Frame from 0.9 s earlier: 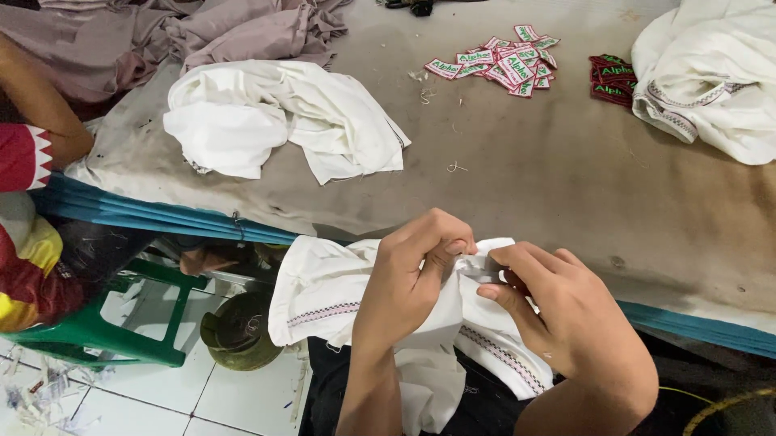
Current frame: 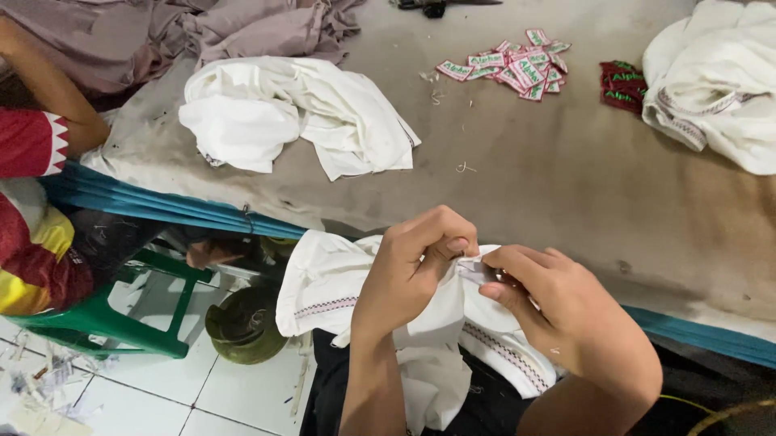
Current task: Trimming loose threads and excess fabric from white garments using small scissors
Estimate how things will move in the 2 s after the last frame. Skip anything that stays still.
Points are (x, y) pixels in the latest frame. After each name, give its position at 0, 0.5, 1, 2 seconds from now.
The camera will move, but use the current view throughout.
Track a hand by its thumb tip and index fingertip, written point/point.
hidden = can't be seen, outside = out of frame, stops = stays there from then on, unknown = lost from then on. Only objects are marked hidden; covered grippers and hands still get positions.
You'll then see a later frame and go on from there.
white garment with zigzag trim: (436, 312) (429, 307) (435, 298) (454, 288)
small thread snips: (495, 275) (493, 273) (553, 260) (530, 225)
left hand: (451, 242)/(463, 256) (458, 233)/(462, 251) (460, 206)/(462, 229) (545, 181)/(530, 195)
right hand: (484, 289)/(494, 282) (499, 283)/(492, 281) (500, 265)/(511, 247) (526, 237)/(527, 239)

